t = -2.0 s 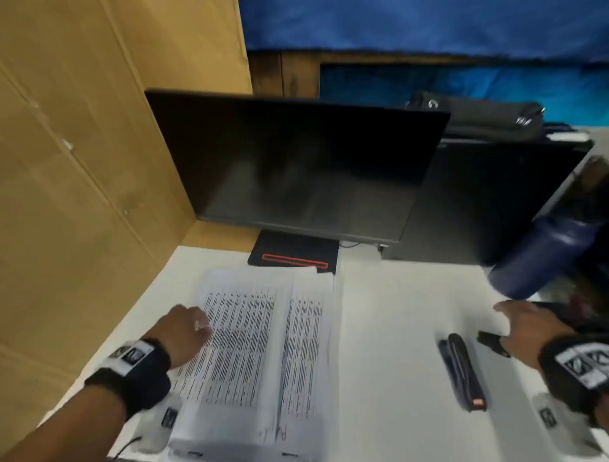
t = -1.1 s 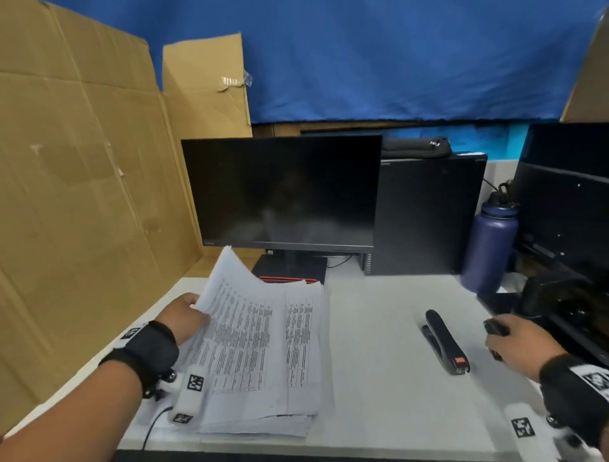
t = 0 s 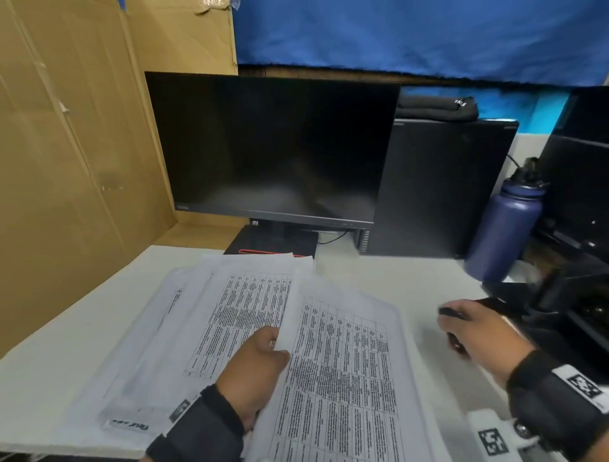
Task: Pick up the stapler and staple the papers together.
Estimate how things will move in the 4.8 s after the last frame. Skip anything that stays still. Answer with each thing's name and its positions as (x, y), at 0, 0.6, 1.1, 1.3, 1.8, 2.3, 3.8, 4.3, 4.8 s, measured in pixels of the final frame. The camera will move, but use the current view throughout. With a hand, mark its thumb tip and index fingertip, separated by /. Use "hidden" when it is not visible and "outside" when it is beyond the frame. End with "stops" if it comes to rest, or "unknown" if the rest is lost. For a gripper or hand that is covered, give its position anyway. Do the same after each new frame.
printed paper packet: (343, 381) (314, 373) (376, 413) (370, 419) (379, 420) (377, 426) (397, 410) (346, 433) (343, 423)
small black stapler (staple remover): (454, 326) (425, 332) (391, 315) (370, 326) (368, 352) (361, 361) (340, 360) (342, 342) (357, 329)
left hand: (288, 355)/(297, 340) (252, 348)/(266, 333) (338, 335)/(335, 327) (312, 323)/(324, 327) (315, 325)/(332, 322) (326, 333)/(337, 334) (322, 332)/(334, 333) (310, 326)/(325, 326) (300, 317)/(316, 319)
right hand: (442, 323)/(441, 321) (399, 325)/(396, 305) (351, 310)/(366, 321) (338, 322)/(345, 295) (340, 352)/(345, 328) (339, 352)/(344, 325) (326, 347)/(335, 322) (326, 338)/(322, 313) (358, 303)/(348, 291)

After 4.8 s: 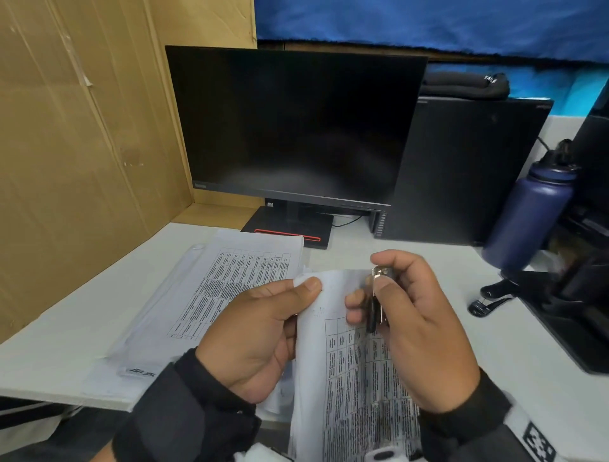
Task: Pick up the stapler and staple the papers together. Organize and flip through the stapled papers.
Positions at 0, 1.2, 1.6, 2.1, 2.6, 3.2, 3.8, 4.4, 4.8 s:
printed paper packet: (357, 391) (356, 416) (366, 422) (356, 410) (348, 397) (298, 266) (414, 256) (429, 264) (433, 255)
small black stapler (staple remover): (377, 297) (403, 332) (431, 309) (433, 311) (453, 319) (447, 321) (498, 307) hidden hidden
left hand: (317, 288)/(332, 292) (283, 306)/(292, 318) (277, 324)/(274, 318) (275, 331)/(283, 320) (294, 309)/(311, 299) (200, 167)/(215, 140) (328, 152)/(344, 134) (350, 238)/(345, 233) (342, 225)/(351, 226)
right hand: (376, 277)/(367, 264) (390, 310)/(390, 297) (426, 300)/(415, 288) (436, 312)/(423, 293) (307, 359)/(295, 289) (448, 332)/(421, 311) (465, 225)/(470, 199) (489, 244)/(492, 231) (493, 248)/(499, 214)

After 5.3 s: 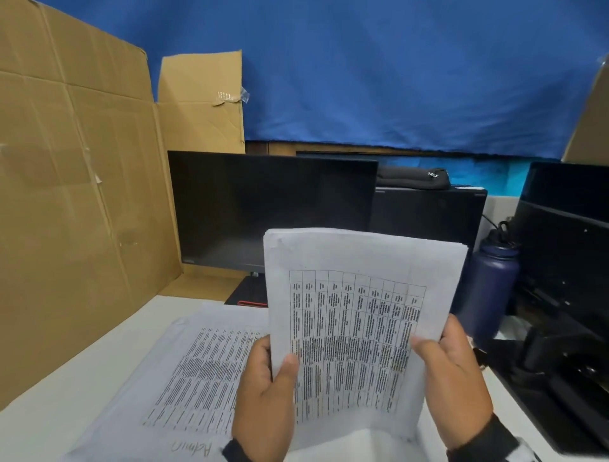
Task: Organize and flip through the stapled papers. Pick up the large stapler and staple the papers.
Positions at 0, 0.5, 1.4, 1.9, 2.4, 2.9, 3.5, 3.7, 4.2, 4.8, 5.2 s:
printed paper packet: (354, 338) (359, 344) (335, 315) (379, 291) (363, 344) (355, 339) (364, 350) (342, 345) (323, 379) (371, 411) (372, 421)
large black stapler with orange tab: (480, 357) (480, 357) (480, 357) (480, 357) (480, 357) (480, 357) (480, 357) (480, 357) (474, 394) (527, 328) (488, 313)
left hand: (296, 350)/(296, 331) (296, 385)/(301, 364) (283, 282)/(273, 292) (314, 306)/(303, 273) (308, 365)/(308, 351) (311, 367)/(313, 369) (318, 385)/(322, 390) (298, 368)/(302, 377) (282, 400)/(266, 419) (307, 426)/(305, 440) (320, 444)/(321, 450)
right hand: (415, 340)/(408, 314) (420, 344)/(407, 322) (402, 321)/(383, 249) (443, 296)/(436, 280) (414, 361)/(407, 341) (420, 345)/(409, 331) (440, 301)/(435, 289) (431, 291)/(432, 287) (460, 368)/(474, 355) (511, 297)/(500, 296) (499, 275)/(451, 282)

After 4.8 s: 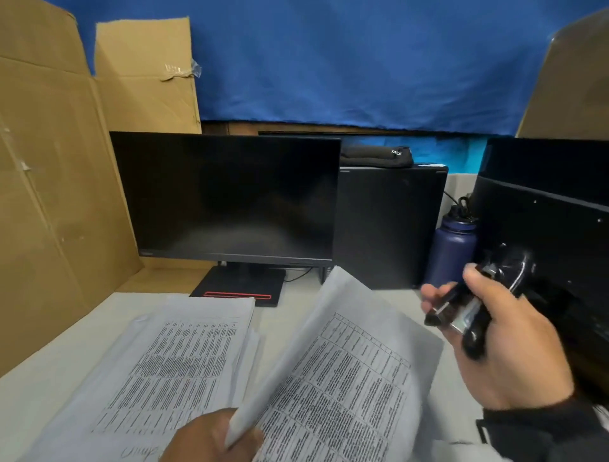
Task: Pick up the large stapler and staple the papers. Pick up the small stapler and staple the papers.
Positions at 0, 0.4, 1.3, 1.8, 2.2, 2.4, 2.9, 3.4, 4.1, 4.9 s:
printed paper packet: (338, 391) (339, 402) (332, 418) (330, 413) (272, 335) (313, 360) (367, 369) stops
printed paper packet marked Admin: (174, 371) (174, 371) (174, 371) (174, 371) (174, 371) (174, 371) (174, 371) (174, 371) (178, 376) (151, 364)
small black stapler (staple remover): hidden hidden hidden hidden hidden hidden hidden hidden (453, 304) (342, 396)
large black stapler with orange tab: (481, 297) hidden hidden (411, 297) (392, 349) (402, 361) (466, 347) (455, 391) (429, 385) (429, 385)
left hand: (272, 414)/(269, 428) (285, 430)/(284, 437) (285, 439)/(281, 457) (273, 430)/outside (242, 366)/(233, 372) (272, 381)/(269, 376) (324, 381)/(302, 348) (344, 443)/(337, 386) (136, 381)/(115, 373) (107, 312)/(116, 320)
right hand: (466, 268)/(457, 268) (451, 246)/(408, 257) (421, 263)/(390, 278) (420, 235)/(405, 250) (396, 359)/(396, 349) (414, 362)/(402, 358) (449, 360)/(451, 351) (418, 361)/(442, 359) (447, 307)/(457, 315) (317, 402)/(318, 386)

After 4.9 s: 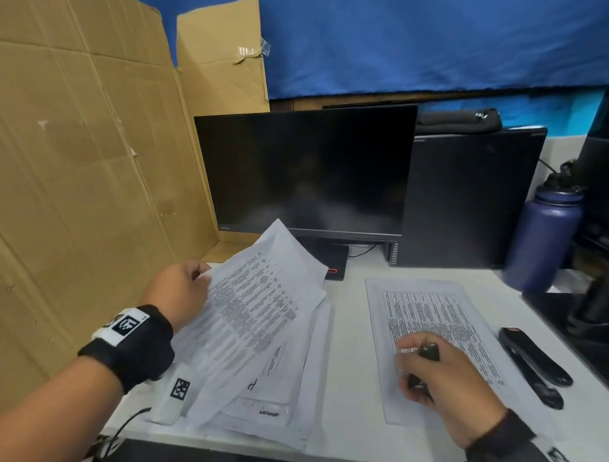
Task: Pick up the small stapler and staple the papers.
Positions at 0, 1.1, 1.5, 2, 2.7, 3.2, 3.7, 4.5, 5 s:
printed paper packet marked Admin: (245, 319) (323, 337) (409, 278) (420, 313) (391, 360) (378, 387) (413, 384) (413, 366) (380, 391)
small black stapler (staple remover): (424, 364) (385, 345) (485, 321) (548, 361) (350, 347) (375, 352) (377, 351) (377, 336) (368, 332)
left hand: (205, 274)/(213, 281) (294, 362)/(273, 310) (304, 298)/(286, 268) (320, 260)/(340, 257) (336, 310)/(346, 319) (333, 295)/(347, 331) (359, 312)/(351, 372) (359, 321)/(368, 356) (348, 340)/(366, 326)
right hand: (396, 367)/(397, 353) (360, 350)/(383, 360) (435, 333)/(432, 324) (510, 373)/(481, 366) (324, 360)/(329, 340) (338, 366)/(352, 346) (351, 363)/(362, 343) (357, 339)/(364, 315) (345, 352)/(354, 323)

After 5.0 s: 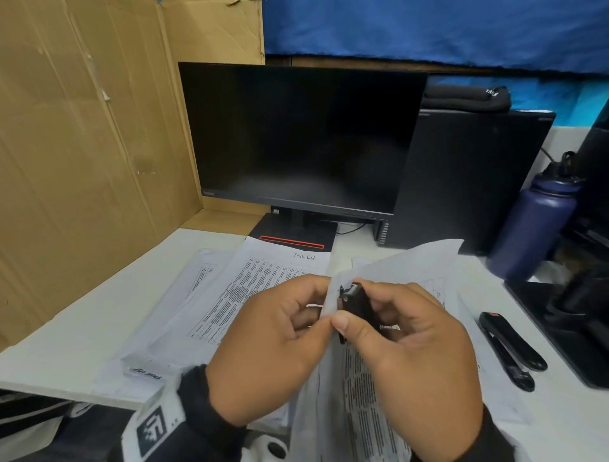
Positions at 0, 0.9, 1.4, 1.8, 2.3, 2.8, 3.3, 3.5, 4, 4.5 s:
printed paper packet marked Admin: (376, 371) (371, 396) (374, 389) (417, 367) (412, 370) (435, 365) (422, 357) (417, 355) (436, 361) (408, 371)
small black stapler (staple remover): (358, 308) (348, 321) (363, 309) (350, 311) (352, 321) (363, 323) (356, 318) (352, 312) (350, 322) (352, 314)
left hand: (335, 315)/(356, 301) (326, 311)/(348, 311) (329, 294)/(314, 330) (331, 287)/(333, 298) (329, 293)/(335, 304) (343, 292)/(341, 319) (334, 300)/(338, 307) (327, 297)/(333, 300) (333, 300)/(339, 294) (326, 300)/(337, 301)
right hand: (332, 327)/(344, 297) (340, 316)/(342, 304) (332, 309)/(341, 298) (332, 316)/(339, 299) (331, 327)/(340, 302) (333, 332)/(349, 311) (334, 322)/(340, 308) (335, 312)/(334, 304) (329, 322)/(343, 303) (337, 309)/(337, 306)

